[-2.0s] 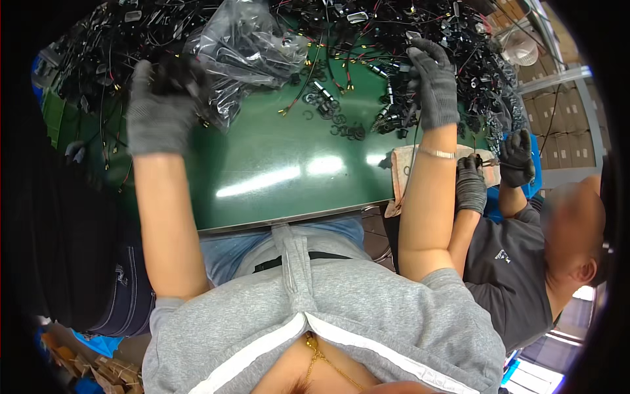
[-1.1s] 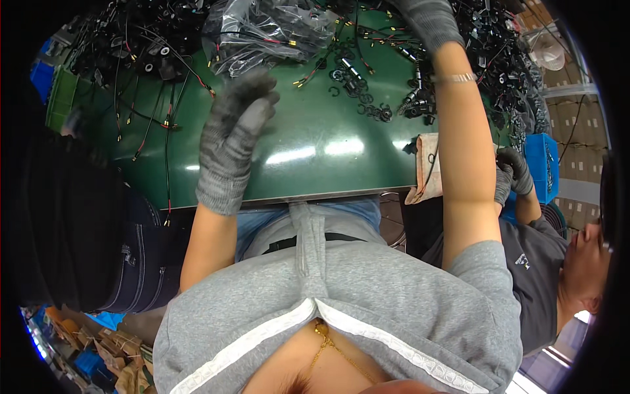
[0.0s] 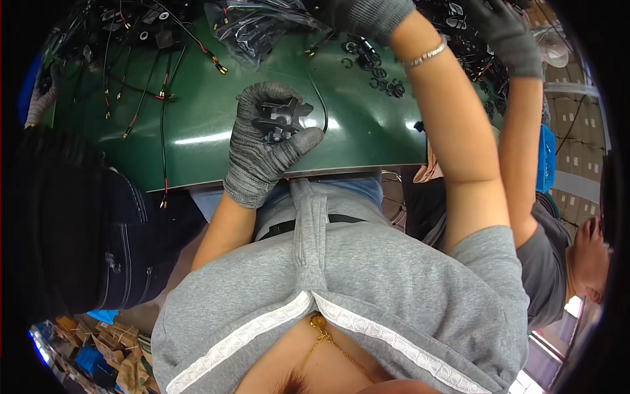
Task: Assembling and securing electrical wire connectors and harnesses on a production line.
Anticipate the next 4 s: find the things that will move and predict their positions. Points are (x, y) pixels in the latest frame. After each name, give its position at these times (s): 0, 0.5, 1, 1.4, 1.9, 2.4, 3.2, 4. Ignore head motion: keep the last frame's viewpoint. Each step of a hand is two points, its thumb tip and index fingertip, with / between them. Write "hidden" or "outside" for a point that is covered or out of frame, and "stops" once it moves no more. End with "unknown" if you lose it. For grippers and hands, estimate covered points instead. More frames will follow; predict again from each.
black switch housing with cable: (282, 118) (283, 119) (280, 114) (286, 129) (312, 137) (257, 114) (262, 116) (259, 121)
black-handled circlip pliers: hidden hidden hidden hidden hidden (363, 31) (361, 34) (348, 31)
metal shaft with spring: hidden hidden (384, 35) (338, 143) (349, 153) (245, 104) (264, 102) (271, 109)
left hand: (320, 139)/(284, 94) (319, 139)/(285, 95) (322, 130)/(283, 91) (313, 130)/(286, 99) (311, 138)/(319, 123) (264, 113)/(241, 84) (280, 111)/(260, 84) (296, 125)/(262, 88)
right hand: outside (416, 25)/(417, 21) (397, 41)/(385, 30) (337, 149)/(317, 129) (352, 136)/(332, 141) (375, 25)/outside (378, 30)/outside (362, 23)/outside

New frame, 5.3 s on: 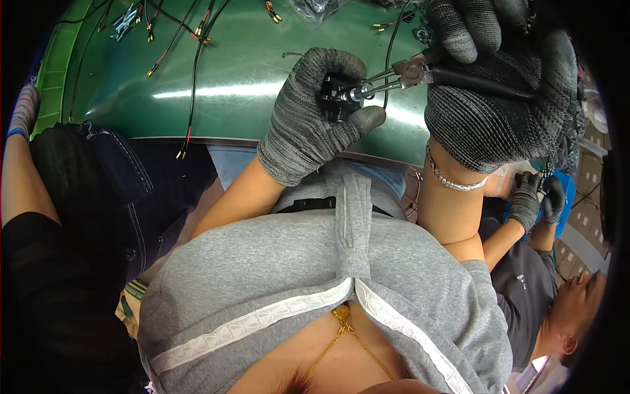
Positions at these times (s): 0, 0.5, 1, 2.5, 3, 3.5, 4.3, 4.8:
black switch housing with cable: (340, 97) (330, 100) (336, 105) (328, 100) (326, 87) (340, 93) (340, 99) (341, 99)
black-handled circlip pliers: (415, 72) (364, 67) (360, 76) (441, 86) hidden hidden hidden hidden
metal shaft with spring: (360, 94) (350, 93) (349, 101) (337, 100) (337, 88) (357, 85) hidden hidden
left hand: (383, 125)/(358, 70) (385, 111)/(345, 72) (374, 108)/(343, 74) (365, 103)/(329, 67) (371, 99)/(324, 51) (381, 109)/(350, 69) (379, 115)/(348, 71) (381, 123)/(350, 73)

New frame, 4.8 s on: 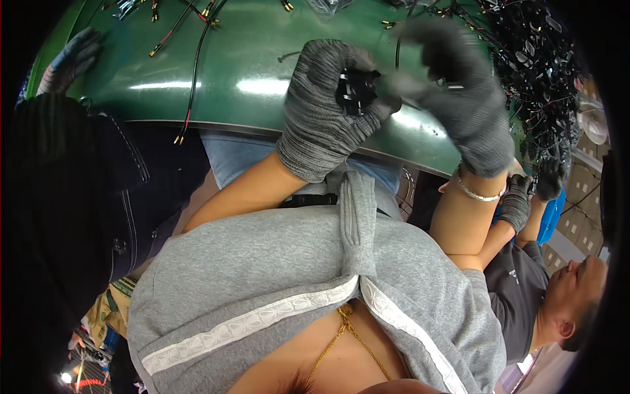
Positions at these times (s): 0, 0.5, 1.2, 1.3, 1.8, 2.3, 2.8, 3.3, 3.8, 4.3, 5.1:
black switch housing with cable: (357, 91) (365, 104) (364, 112) (360, 113) (373, 94) hidden hidden hidden hidden hidden hidden
black-handled circlip pliers: hidden (426, 89) (419, 90) (415, 91) (439, 72) hidden hidden hidden hidden hidden hidden
left hand: (393, 116)/(368, 66) (400, 122)/(375, 82) (403, 128)/(375, 94) (399, 128)/(373, 96) (409, 105)/(383, 78) unknown
right hand: (416, 75)/(420, 41) (554, 102)/(552, 59) (533, 95)/(538, 18) (531, 92)/(533, 16) (530, 59)/(513, 2) (542, 66)/(540, 57) (499, 64)/(499, 61) (493, 13)/outside (517, 11)/(517, 2) outside (498, 1)/outside

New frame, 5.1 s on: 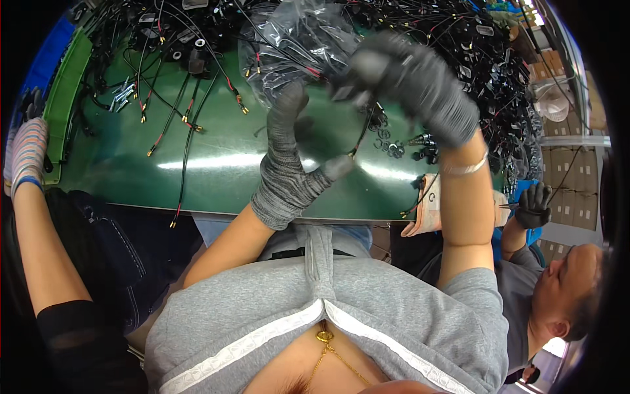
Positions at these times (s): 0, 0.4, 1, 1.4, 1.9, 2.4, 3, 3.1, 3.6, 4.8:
black switch housing with cable: (349, 81) (279, 152) (290, 144) (315, 159) (324, 166) (268, 145) (281, 148) (284, 150) (311, 172) (309, 178)
black-handled circlip pliers: hidden hidden hidden hidden hidden (399, 135) (389, 134) (390, 135) (376, 142) (332, 179)
metal shaft with spring: hidden hidden (359, 146) (352, 170) (358, 152) (246, 131) (267, 132) (274, 133) (325, 160) (322, 168)
left hand: (343, 156)/(305, 97) (310, 157)/(263, 118) (306, 150)/(280, 120) (314, 169)/(311, 139) (317, 161)/(323, 140) (288, 160)/(268, 110) (302, 172)/(283, 113) (310, 176)/(285, 116) (334, 196)/(323, 152) (339, 200)/(319, 160)
right hand: (359, 80)/(347, 69) (392, 55)/(397, 41) (378, 130)/(365, 119) (359, 160)/(338, 151) (351, 148)/(337, 154) (437, 115)/(457, 85) (425, 116)/(444, 93) (424, 113)/(442, 95) (462, 122)/(471, 88) (399, 169)/(408, 96)

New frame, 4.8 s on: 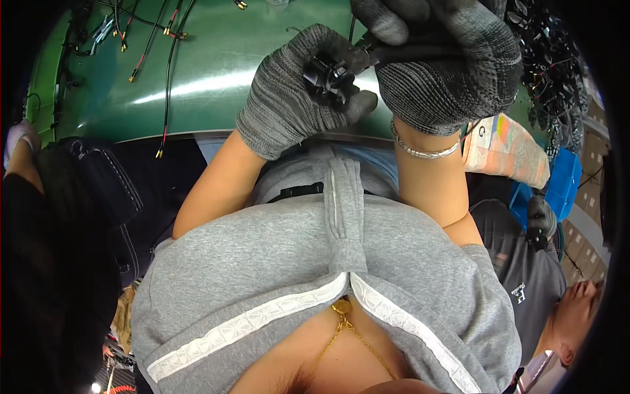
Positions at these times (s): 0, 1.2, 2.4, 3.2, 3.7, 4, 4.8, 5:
black switch housing with cable: (329, 79) (318, 123) (314, 92) (308, 91) (294, 96) (300, 94) (305, 108) (311, 111)
black-handled circlip pliers: (364, 55) hidden hidden (381, 74) (308, 74) (314, 70) (305, 99) (305, 102)
metal shaft with spring: (346, 67) (330, 115) hidden (315, 87) hidden hidden hidden hidden
left hand: (371, 111)/(342, 56) (361, 134)/(311, 85) (327, 116)/(307, 64) (328, 115)/(310, 59) (317, 120)/(295, 65) (318, 113)/(299, 62) (326, 131)/(305, 76) (328, 130)/(312, 79)

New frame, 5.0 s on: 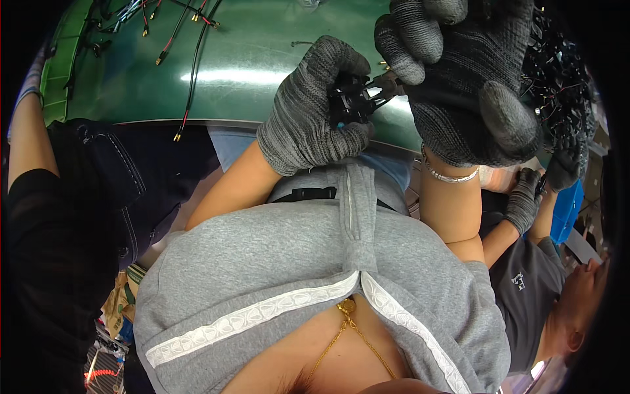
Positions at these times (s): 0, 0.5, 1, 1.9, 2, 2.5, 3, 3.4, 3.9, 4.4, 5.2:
black switch housing with cable: (351, 100) (351, 109) (336, 100) hidden hidden hidden hidden hidden hidden hidden hidden
black switch housing with cable: hidden hidden hidden (464, 1) (485, 1) (384, 20) (348, 31) (349, 40) (373, 76) (324, 41) (331, 70)
black-handled circlip pliers: (390, 84) (393, 68) (385, 73) hidden hidden hidden hidden hidden (473, 104) (497, 28) (480, 62)
metal shaft with spring: hidden hidden hidden hidden hidden hidden hidden hidden (437, 103) (314, 7) (324, 44)
left hand: (363, 122)/(359, 69) (374, 128)/(368, 89) (355, 114)/(353, 76) unknown

